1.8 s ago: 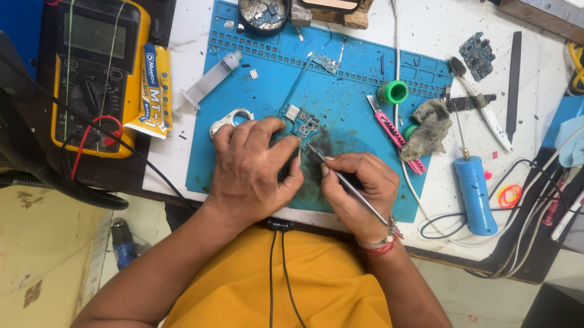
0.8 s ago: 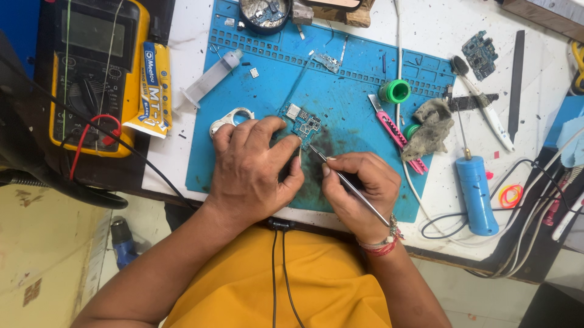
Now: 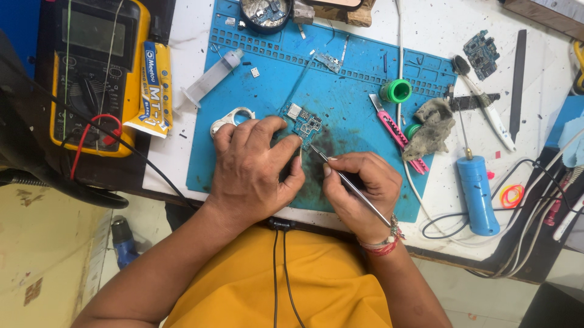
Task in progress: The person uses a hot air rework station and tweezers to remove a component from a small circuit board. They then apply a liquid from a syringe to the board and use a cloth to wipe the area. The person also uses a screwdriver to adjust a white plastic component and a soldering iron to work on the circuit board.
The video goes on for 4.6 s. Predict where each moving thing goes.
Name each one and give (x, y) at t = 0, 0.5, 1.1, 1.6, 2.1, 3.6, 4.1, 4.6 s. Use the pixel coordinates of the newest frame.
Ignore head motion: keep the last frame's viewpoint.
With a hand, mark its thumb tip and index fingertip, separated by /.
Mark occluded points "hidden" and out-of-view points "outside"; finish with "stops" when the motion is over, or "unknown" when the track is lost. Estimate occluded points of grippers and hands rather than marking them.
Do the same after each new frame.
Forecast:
metal tweezers: (350, 186) (349, 185) (349, 186) (374, 171) (391, 170) (384, 179) (392, 176) (386, 173)
black and yellow hot air gun: hidden hidden hidden hidden outside outside (121, 183) (201, 225)
left hand: (298, 162)/(295, 141) (298, 162)/(295, 142) (299, 162)/(296, 142) (304, 171)/(309, 161) (245, 201)/(254, 185) outside outside (231, 259)/(205, 259)
right hand: (330, 167)/(334, 164) (329, 167)/(333, 164) (329, 169)/(333, 165) (351, 169)/(354, 161) (373, 160)/(372, 155) (357, 168)/(356, 162) (369, 161)/(367, 159) (364, 162)/(364, 157)

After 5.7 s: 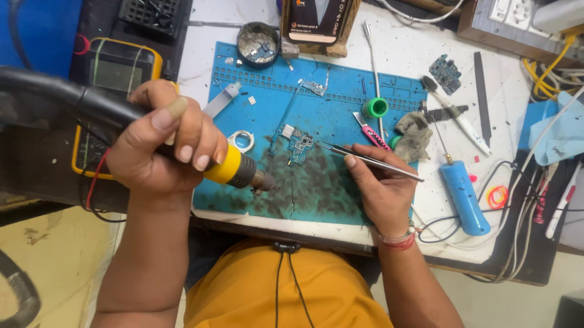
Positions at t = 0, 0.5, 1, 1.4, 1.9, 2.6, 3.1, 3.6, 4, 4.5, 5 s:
metal tweezers: (371, 161) (371, 167) (370, 168) (372, 168) (362, 176) (362, 180) (360, 181) (361, 182) (362, 182) (363, 182) (367, 179)
black and yellow hot air gun: (160, 133) (162, 140) (164, 140) (164, 141) (221, 88) (224, 108) (225, 111) stops
left hand: (163, 114)/(159, 142) (152, 116)/(152, 135) (162, 117)/(158, 133) (161, 118)/(160, 134) (228, 42)/(246, 54) (249, 68)/(243, 93) (248, 70)/(246, 94) (249, 71)/(250, 93) stops
right hand: (351, 161)/(357, 147) (350, 160)/(356, 151) (349, 160)/(353, 152) (352, 160)/(356, 152) (339, 171)/(343, 162) (339, 175)/(343, 166) (338, 176)/(341, 167) (338, 176)/(341, 167) (338, 175)/(342, 166) (340, 176)/(343, 166) (347, 173)/(353, 161)

